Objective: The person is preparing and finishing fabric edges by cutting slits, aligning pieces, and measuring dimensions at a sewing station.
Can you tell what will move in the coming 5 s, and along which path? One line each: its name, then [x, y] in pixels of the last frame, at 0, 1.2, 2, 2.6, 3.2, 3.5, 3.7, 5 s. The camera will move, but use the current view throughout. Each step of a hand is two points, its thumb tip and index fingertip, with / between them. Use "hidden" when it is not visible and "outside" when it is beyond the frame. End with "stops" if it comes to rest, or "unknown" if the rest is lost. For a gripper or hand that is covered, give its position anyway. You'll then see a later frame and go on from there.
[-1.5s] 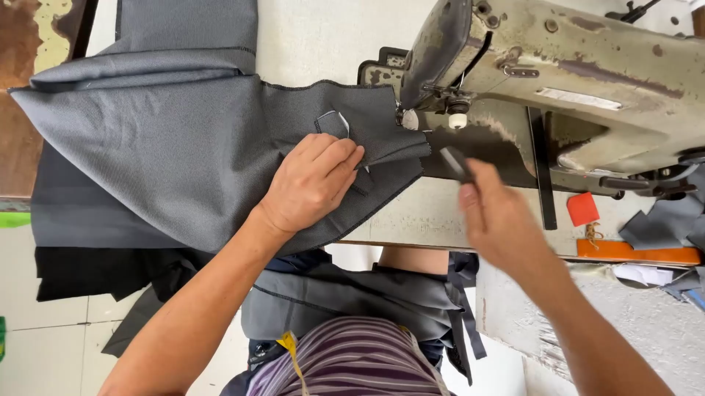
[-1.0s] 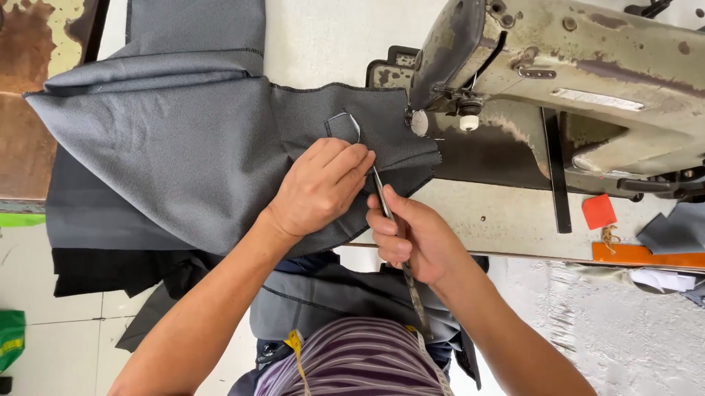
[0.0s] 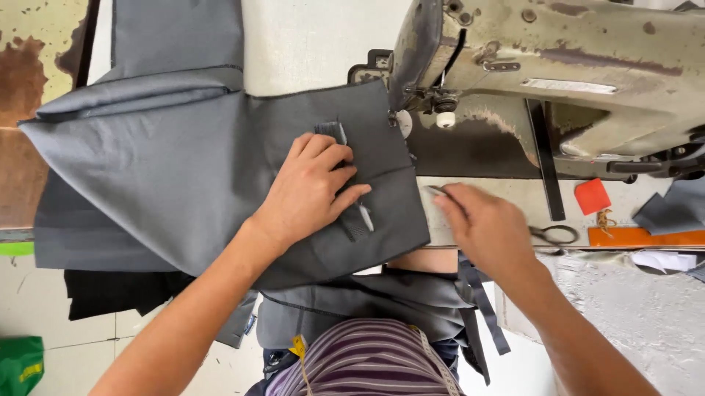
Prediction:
gray fabric trouser panel: [231, 160] [247, 159] [309, 164] [261, 168] [258, 164] [256, 164] [255, 162] [255, 157]
metal tailor's scissors: [501, 218] [531, 176] [531, 176] [529, 185] [437, 267] [424, 252] [421, 249] [416, 239]
left hand: [365, 185]/[351, 172] [367, 148]/[364, 144] [366, 185]/[387, 169] [357, 189]/[374, 176] [357, 193]/[374, 175] [356, 197]/[373, 175] [358, 186]/[372, 172] [360, 183]/[372, 171]
right hand: [442, 201]/[445, 191] [362, 213]/[368, 169] [371, 218]/[381, 177] [551, 221]/[550, 206] [446, 313]/[460, 328] [419, 291]/[434, 302] [418, 290]/[450, 299] [406, 271]/[449, 285]

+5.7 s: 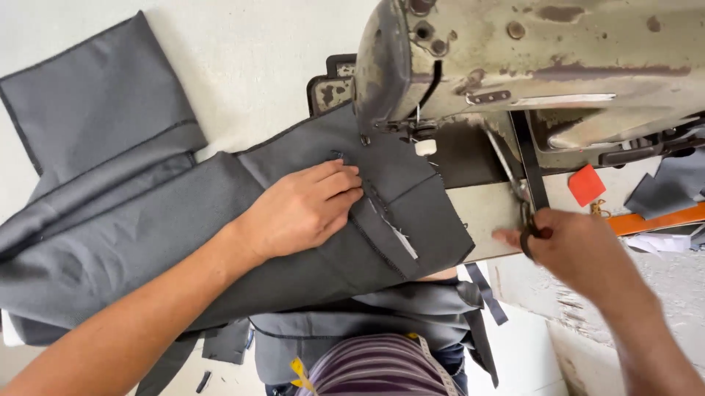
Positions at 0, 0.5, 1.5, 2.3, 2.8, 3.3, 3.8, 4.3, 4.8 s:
gray fabric trouser panel: [220, 204] [230, 226] [234, 215] [214, 222] [211, 220] [211, 222] [214, 221] [221, 219] [254, 243]
metal tailor's scissors: [519, 189] [538, 175] [538, 175] [463, 215] [438, 209] [437, 207] [437, 204] [521, 174] [539, 178]
left hand: [352, 207]/[362, 191] [352, 172]/[352, 165] [352, 180]/[350, 180] [342, 182]/[341, 181] [337, 179]/[338, 177] [338, 180]/[339, 178] [337, 180]/[338, 179] [342, 179]/[353, 163] [299, 162]/[301, 143]
right hand: [497, 238]/[557, 254] [364, 236]/[368, 197] [361, 237]/[361, 193] [406, 209]/[419, 206] [386, 201]/[396, 190] [378, 193]/[394, 193] [376, 192]/[391, 189] [483, 156]/[474, 137] [342, 324]/[334, 292]

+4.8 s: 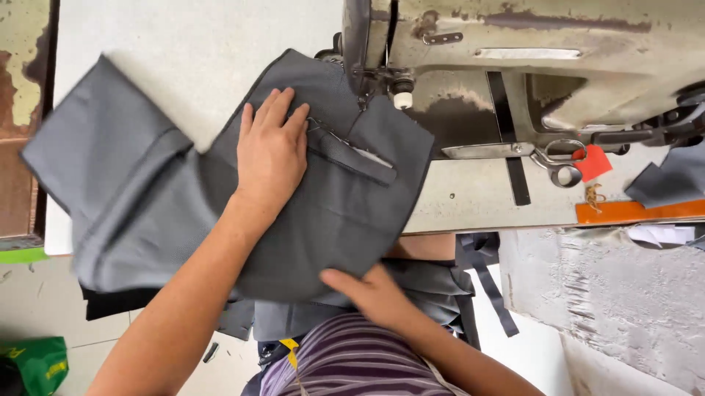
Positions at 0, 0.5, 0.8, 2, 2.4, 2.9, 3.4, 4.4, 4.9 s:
gray fabric trouser panel: [253, 192] [331, 215] [324, 205] [314, 194] [318, 199] [236, 193] [184, 129] [301, 112] [311, 118]
metal tailor's scissors: [524, 152] [512, 154] [513, 167] [410, 173] [410, 177] [505, 196] [511, 170] [505, 159] [505, 159]
left hand: [300, 125]/[304, 108] [315, 149]/[318, 149] [308, 157]/[315, 153] [302, 158]/[312, 149] [308, 156]/[315, 150] [224, 150]/[207, 101] [213, 72]/[204, 47] [385, 46]/[395, 8] [311, 187]/[310, 160]
right hand: [326, 276]/[325, 252] [477, 166]/[476, 136] [473, 158]/[466, 131] [344, 155]/[362, 158] [344, 153]/[362, 162] [455, 165]/[460, 150] [455, 154]/[453, 134] [374, 245]/[373, 207] [351, 165]/[347, 158]

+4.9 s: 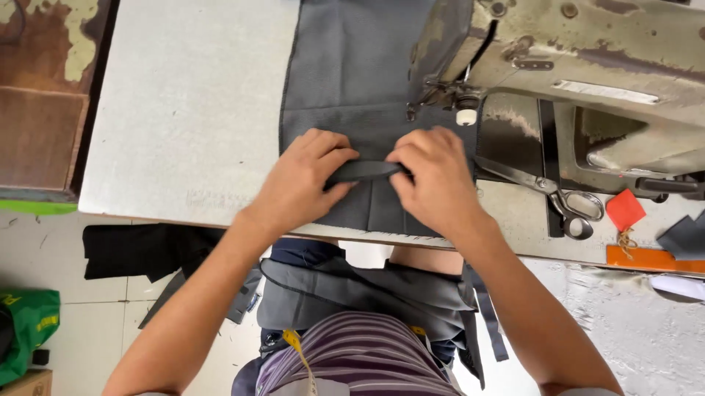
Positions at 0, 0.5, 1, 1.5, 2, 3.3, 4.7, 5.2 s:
gray fabric trouser panel: [363, 116] [371, 130] [366, 132] [366, 131] [375, 132] [362, 125] stops
metal tailor's scissors: [544, 186] [544, 186] [544, 186] [544, 186] [545, 191] [442, 194] [433, 194] [433, 195]
left hand: [351, 183]/[354, 157] [367, 178]/[360, 175] [350, 172]/[341, 167] [322, 165]/[320, 137] [351, 204]/[343, 173] [357, 206]/[310, 148] [358, 209]/[306, 145] [357, 212]/[306, 147]
right hand: [393, 168]/[391, 160] [354, 236]/[363, 198] [353, 235]/[359, 185] [350, 234]/[346, 171] [510, 213]/[518, 190] [458, 238]/[491, 209] [448, 228]/[489, 197] [449, 230]/[492, 203]

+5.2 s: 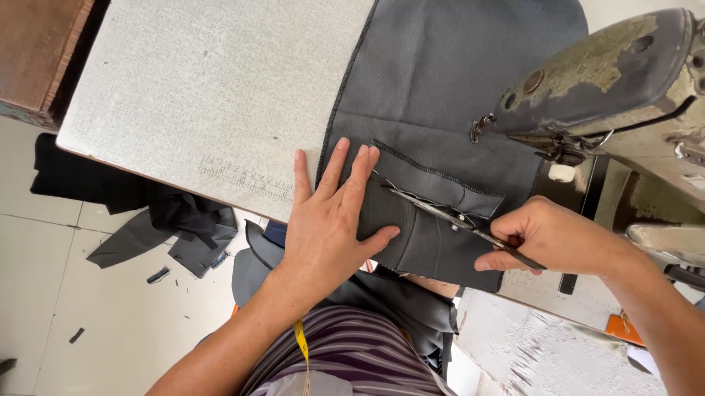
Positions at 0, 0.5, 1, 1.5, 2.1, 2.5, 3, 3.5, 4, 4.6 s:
gray fabric trouser panel: [430, 143] [449, 164] [459, 178] [456, 172] [460, 168] [463, 166] [452, 177] [443, 177] stops
metal tailor's scissors: [463, 222] [599, 253] [598, 235] [598, 235] [598, 235] [598, 235] [606, 237] [501, 272] [488, 278] [482, 282]
left hand: [392, 229]/[367, 149] [429, 242]/[408, 197] [411, 194]/[400, 196] [407, 191]/[418, 187] [422, 202]/[398, 192] [423, 199]/[410, 193] [413, 238]/[412, 208] stops
right hand: [477, 268]/[535, 257] [567, 281]/[618, 321] [380, 255]/[415, 226] [378, 248]/[413, 211] [382, 245]/[405, 208] [402, 254]/[419, 218] [603, 228]/[613, 210] [446, 250]/[456, 246] [427, 249]/[447, 248] [422, 248]/[441, 253]

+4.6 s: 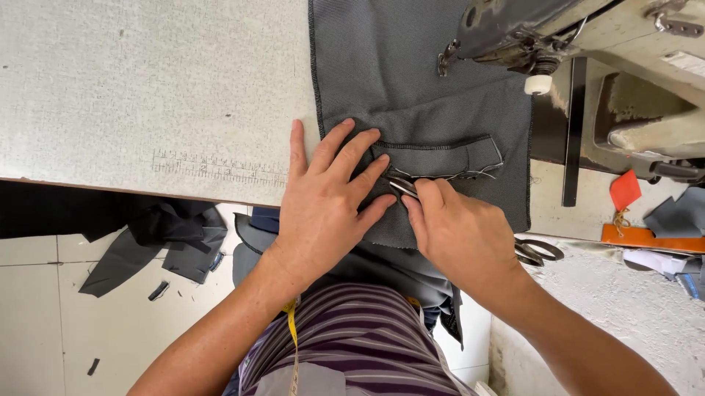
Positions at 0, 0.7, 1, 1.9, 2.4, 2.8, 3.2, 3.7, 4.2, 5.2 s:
gray fabric trouser panel: [413, 116] [411, 118] [412, 119] [373, 109] [370, 103] [370, 103] [373, 105] [376, 121] [252, 22] [361, 213]
metal tailor's scissors: [474, 220] [470, 221] [471, 221] [431, 168] [418, 151] [417, 148] [418, 148] [550, 198] [595, 201] [595, 201]
left hand: [394, 195]/[385, 160] [393, 196]/[385, 160] [394, 198]/[385, 161] [331, 204]/[321, 166] [326, 204]/[319, 167] [326, 201]/[319, 165] [328, 202]/[321, 166] [340, 211]/[328, 143] [234, 56]/[201, 106] [362, 135]/[332, 62]
right hand: [408, 199]/[428, 200] [407, 199]/[423, 197] [407, 198]/[424, 196] [352, 184]/[376, 177] [336, 184]/[368, 176] [337, 182]/[367, 174] [336, 180]/[367, 174] [513, 173]/[506, 153] [423, 280]/[407, 265] [460, 295]/[446, 297]

